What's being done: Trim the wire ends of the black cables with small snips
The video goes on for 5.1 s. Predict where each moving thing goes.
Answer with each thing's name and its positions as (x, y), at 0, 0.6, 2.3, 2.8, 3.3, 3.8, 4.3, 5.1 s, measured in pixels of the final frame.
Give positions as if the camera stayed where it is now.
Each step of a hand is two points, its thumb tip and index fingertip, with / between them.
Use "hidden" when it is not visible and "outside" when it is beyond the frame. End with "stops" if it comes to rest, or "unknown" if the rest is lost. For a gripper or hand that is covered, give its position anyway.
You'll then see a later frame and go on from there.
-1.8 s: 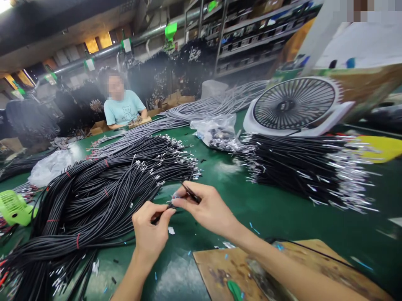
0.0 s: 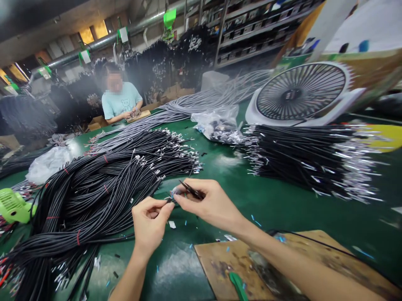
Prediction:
small black snips: (192, 191) (191, 188) (191, 193) (191, 198) (190, 203) (194, 202) (198, 188) (194, 212)
left hand: (171, 204)/(175, 214) (172, 204)/(172, 206) (170, 204)/(172, 209) unknown

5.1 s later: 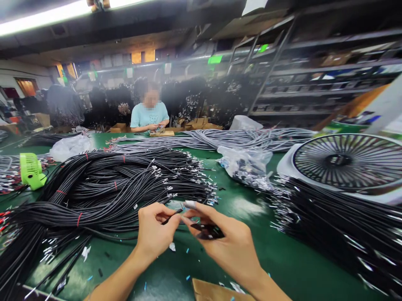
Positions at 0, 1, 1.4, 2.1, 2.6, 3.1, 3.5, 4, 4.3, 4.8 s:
small black snips: (207, 232) (217, 227) (218, 214) hidden hidden (211, 216) (209, 221) (214, 228) stops
left hand: (178, 213)/(181, 221) (185, 220)/(181, 233) (175, 211)/(178, 228) (178, 226)/(177, 239) unknown
right hand: (192, 218)/(183, 205) (192, 214)/(185, 209) (188, 207)/(182, 203) unknown

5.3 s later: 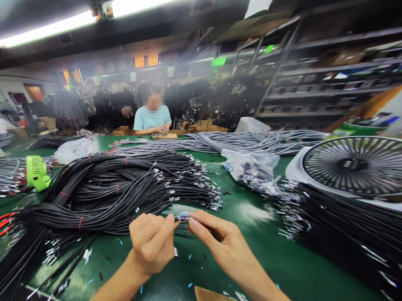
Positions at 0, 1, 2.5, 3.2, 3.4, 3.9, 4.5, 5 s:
small black snips: (215, 234) (221, 234) (223, 217) (231, 228) (228, 229) (228, 227) (225, 224) (222, 227)
black cable: (177, 219) (178, 217) (187, 225) (184, 218) (185, 220) (186, 222) stops
left hand: (167, 216)/(172, 224) (170, 212)/(179, 228) (179, 220)/(184, 241) (180, 218)/(184, 229) (182, 219)/(184, 230) (183, 221)/(185, 228) (183, 220)/(184, 230) (180, 219)/(182, 233)
right hand: (185, 219)/(173, 219) (193, 215)/(183, 219) (212, 203)/(214, 211) (199, 213)/(210, 235) (198, 216)/(204, 235) (199, 218)/(213, 238) (199, 220)/(211, 236) (198, 220)/(201, 236)

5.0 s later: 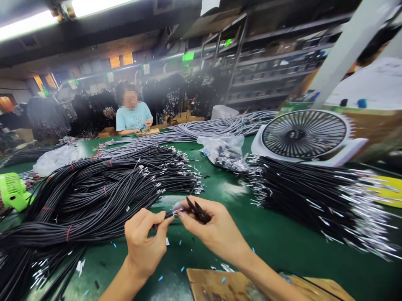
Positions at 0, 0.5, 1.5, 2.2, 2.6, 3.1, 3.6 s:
small black snips: (198, 212) (194, 200) (195, 210) (197, 211) (197, 201) (200, 208) (199, 207)
right hand: (177, 209)/(182, 223) (179, 210)/(184, 214) (178, 211)/(188, 224) (179, 211)/(186, 226) (180, 206)/(182, 214) (177, 210)/(184, 222) (180, 212)/(185, 218)

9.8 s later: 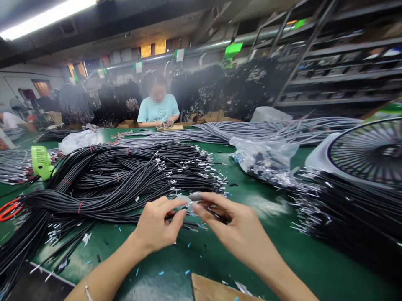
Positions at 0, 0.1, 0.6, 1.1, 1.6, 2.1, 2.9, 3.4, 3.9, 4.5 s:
small black snips: (218, 215) (215, 215) (210, 215) (214, 219) (215, 220) (218, 210) (204, 239) (217, 215) (215, 220) (215, 207)
left hand: (180, 208)/(187, 204) (180, 208)/(187, 208) (180, 208)/(182, 214) (175, 204)/(173, 212) (176, 205)/(176, 213) (181, 208)/(178, 213) (181, 208)/(177, 229) (180, 206)/(184, 221) (183, 210)/(183, 215) (183, 212)/(179, 224)
right hand: (194, 205)/(187, 201) (193, 205)/(185, 203) (190, 208)/(184, 209) (189, 205)/(178, 202) (190, 205)/(177, 204) (192, 204)/(186, 205) (215, 221)/(183, 214) (194, 201)/(189, 211) (195, 208)/(188, 215) (190, 207)/(197, 224)

